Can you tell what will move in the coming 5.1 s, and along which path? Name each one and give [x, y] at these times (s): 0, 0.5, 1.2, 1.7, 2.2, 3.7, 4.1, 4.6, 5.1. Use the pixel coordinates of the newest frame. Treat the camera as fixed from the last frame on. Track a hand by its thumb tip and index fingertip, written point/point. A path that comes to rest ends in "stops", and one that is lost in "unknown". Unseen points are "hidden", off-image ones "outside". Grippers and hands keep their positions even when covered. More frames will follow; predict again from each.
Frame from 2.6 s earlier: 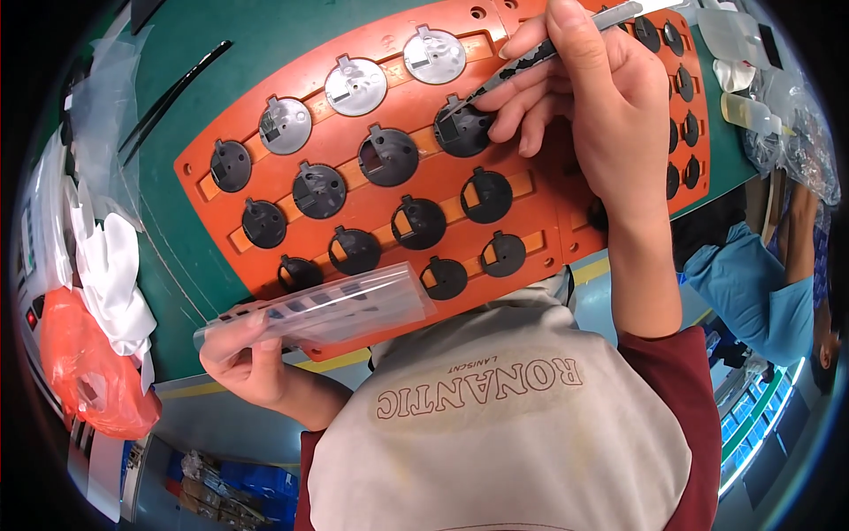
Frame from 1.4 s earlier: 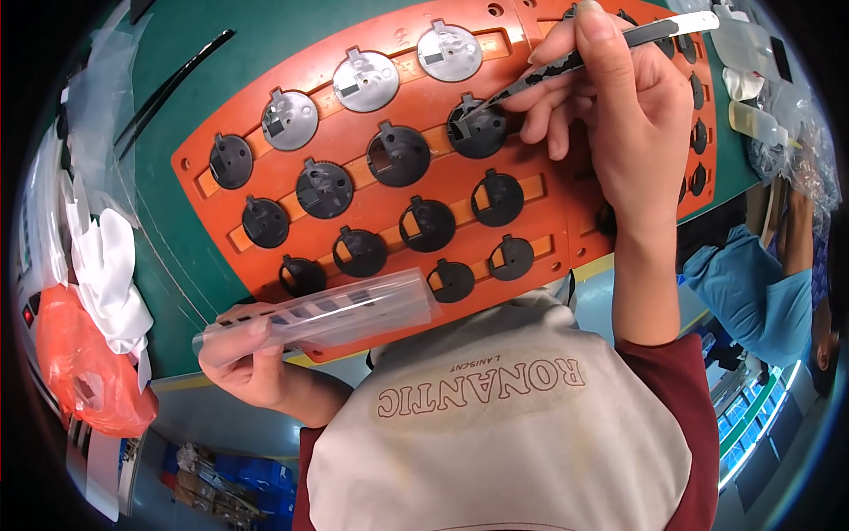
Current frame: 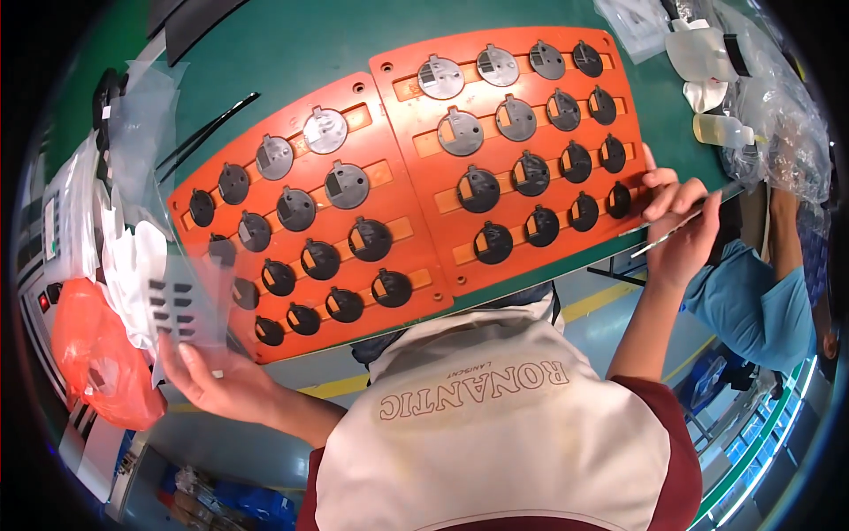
metal tweezers with worn black coating: [674, 230] [551, 267] [677, 284] [683, 179] hidden [623, 342] [696, 340] [636, 334] [628, 346]
clear plastic sheet with dark film pieces: [183, 303] [410, 376] [472, 343] [468, 312] [453, 365] [450, 337] [563, 323] [500, 316] [455, 377]
orange tray of black discs: [302, 228] [306, 251] stops
orange tray of black discs: [520, 149] [523, 177] stops
left hand: [190, 348]/[177, 329] [420, 413]/[393, 365] [455, 386]/[475, 328] [438, 361]/[466, 308] [415, 384]/[450, 334] [417, 385]/[416, 363] outside/[334, 499] [375, 479]/[293, 412] [419, 446]/[343, 396]
right hand: [724, 189]/[689, 212] [557, 254]/[501, 281] [606, 238]/[587, 198] [630, 148]/[629, 121] [599, 371]/[494, 266] [548, 326]/[555, 309] [637, 315]/[638, 250] [582, 329]/[583, 292] [559, 327]/[555, 298]

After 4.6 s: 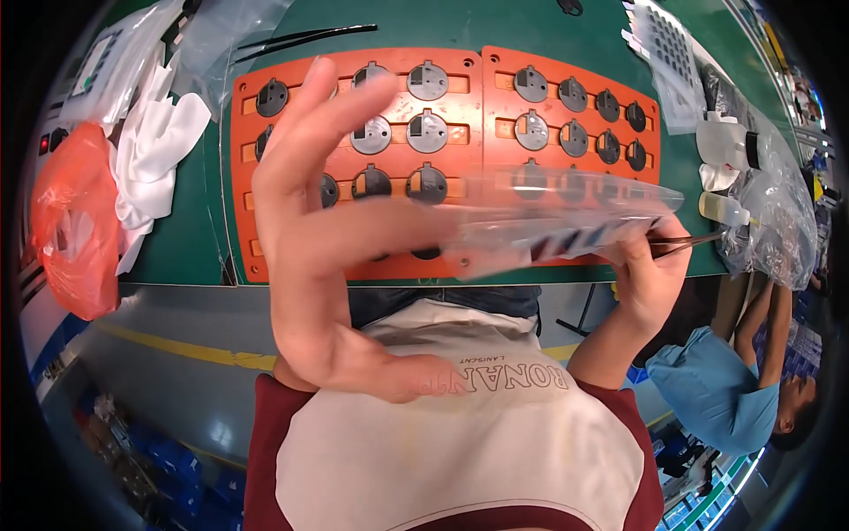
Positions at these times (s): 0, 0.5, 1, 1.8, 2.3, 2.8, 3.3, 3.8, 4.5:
metal tweezers with worn black coating: [677, 244] [671, 253] [673, 252] [642, 271] [699, 244] [706, 240] [646, 207] [641, 193] [616, 94]
clear plastic sheet with dark film pieces: [564, 223] [539, 241] [543, 227] [513, 233] [499, 225] [530, 239] [542, 246] [562, 230] [573, 195]
small dark film piece: hidden hidden hidden hidden hidden hidden [519, 246] [553, 220] [552, 109]
small dark film piece: hidden hidden hidden hidden hidden hidden hidden [563, 229] [573, 198]
left hand: [466, 306]/[412, 166] [494, 307]/[428, 219] [389, 218]/[392, 202] [472, 298]/[481, 227] [441, 237]/[464, 215] [475, 242]/[516, 220] [500, 244]/[536, 230] [535, 238]/[559, 220] [554, 200]/[575, 186]
right hand: [635, 237]/[635, 210] [616, 234]/[616, 207] [620, 236]/[622, 225] [604, 259]/[595, 233] [663, 240]/[653, 213] [772, 210]/[724, 228] [695, 192]/[635, 192] [682, 179]/[635, 184] [637, 77]/[609, 97]

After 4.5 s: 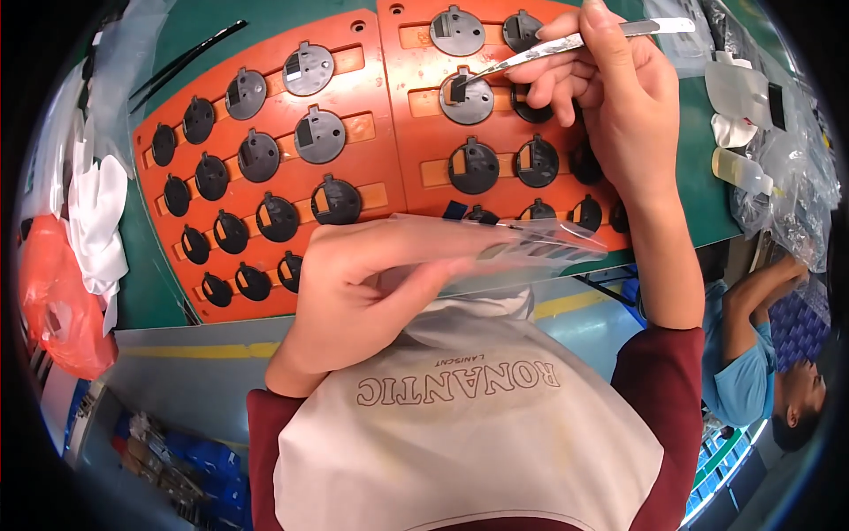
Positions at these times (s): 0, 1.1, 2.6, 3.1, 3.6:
metal tweezers with worn black coating: [573, 42] [570, 45] hidden [570, 65] [577, 64]
clear plastic sheet with dark film pieces: [494, 246] [509, 236] [513, 254] stops
small dark film piece: [458, 89] [468, 92] hidden [477, 99] [473, 101]

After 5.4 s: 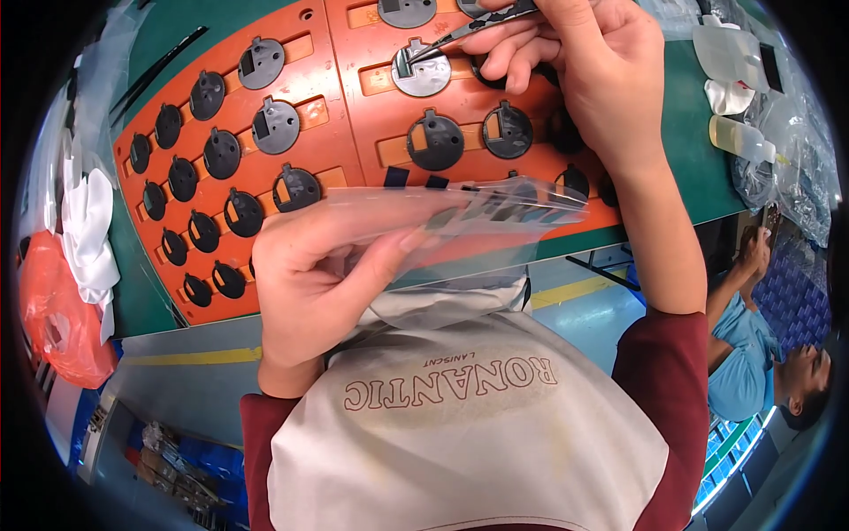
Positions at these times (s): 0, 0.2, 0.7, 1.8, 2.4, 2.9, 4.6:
metal tweezers with worn black coating: [511, 15] [510, 14] [509, 13] [504, 10] [522, 55] [535, 14] [565, 8]
clear plastic sheet with dark film pieces: [460, 226] [463, 225] [462, 222] [464, 216] [422, 203] [442, 199] [474, 184]
small dark film piece: [442, 218] [443, 219] [439, 221] [437, 224] [371, 186] [389, 101] [479, 55]
left hand: [415, 230]/[436, 202] [418, 230]/[436, 204] [419, 229]/[437, 205] [420, 225]/[438, 203] [365, 214]/[367, 184] [386, 208]/[391, 162] [430, 191]/[444, 169]

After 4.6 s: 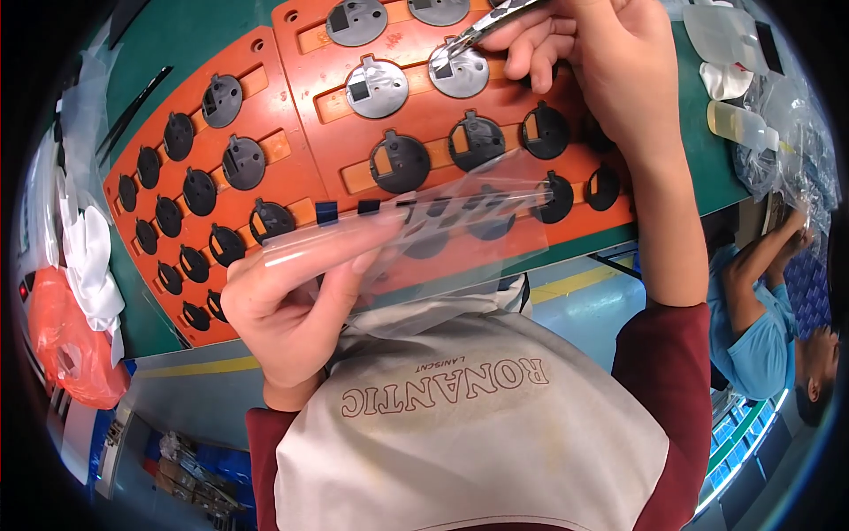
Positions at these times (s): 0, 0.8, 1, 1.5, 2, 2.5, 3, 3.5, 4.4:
metal tweezers with worn black coating: [511, 12] [527, 15] [534, 13] [494, 66] [497, 57] outside outside outside outside
clear plastic sheet with dark film pieces: [418, 232] [422, 234] [414, 231] [364, 255] [375, 238] [428, 208] [430, 202] [435, 197] [434, 205]
small dark film piece: hidden hidden [390, 197] [388, 198] [377, 188] [528, 51] [521, 52] stops
left hand: [375, 244]/[384, 223] [377, 244]/[386, 219] [361, 249]/[363, 213] [311, 263]/[306, 223] [323, 255]/[321, 199] [354, 231]/[352, 190] [371, 220]/[341, 174] [368, 217]/[359, 180] [368, 225]/[345, 176]
right hand: outside/[534, 10] outside/[547, 12] outside/[545, 11] outside/[480, 49] outside/[508, 35] outside outside outside outside

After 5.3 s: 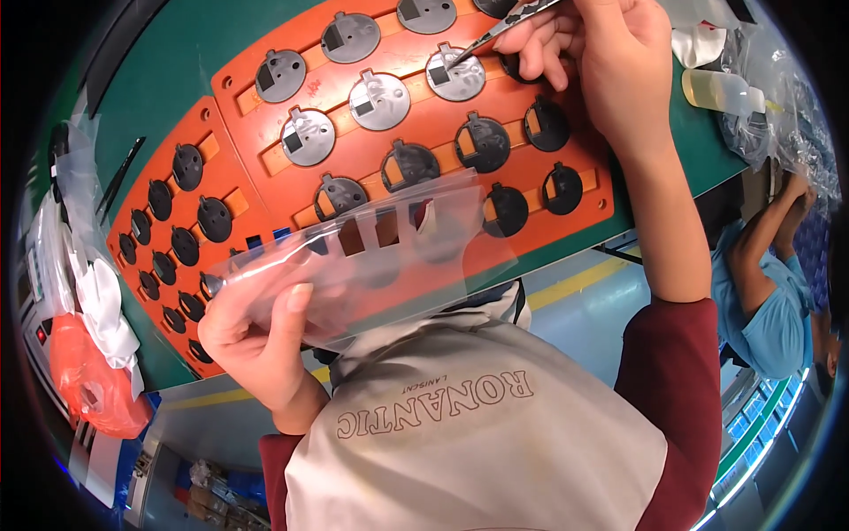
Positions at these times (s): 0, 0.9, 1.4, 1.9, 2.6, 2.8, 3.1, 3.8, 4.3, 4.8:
metal tweezers with worn black coating: [520, 16] [391, 120] [394, 152] [585, 1] [587, 10] [584, 10] [580, 11] [578, 17] [589, 26] [602, 33]
clear plastic sheet with dark film pieces: [361, 259] [316, 282] [326, 283] [360, 239] [379, 221] [376, 220] [374, 220] [374, 216] [380, 222] [183, 421]
orange tray of black discs: [179, 259] [179, 259] [179, 259] [179, 259] [179, 259] [179, 259] [179, 259] [179, 259] [179, 259] [200, 274]
small dark film piece: [350, 238] [362, 226] [368, 236] [510, 48] [523, 47] [520, 47] [516, 46] [513, 46] [521, 66] [521, 66]
left hand: [297, 278]/[276, 237] [272, 304]/[264, 264] [273, 298]/[255, 261] [289, 265]/[269, 223] [303, 247]/[284, 211] [303, 249]/[284, 209] [299, 248]/[271, 212] [307, 243]/[285, 200] [320, 246]/[295, 209] [142, 423]/[126, 397]
right hand: outside/[539, 6] [487, 6]/[382, 90] [496, 36]/[396, 156] outside/[605, 2] outside unknown

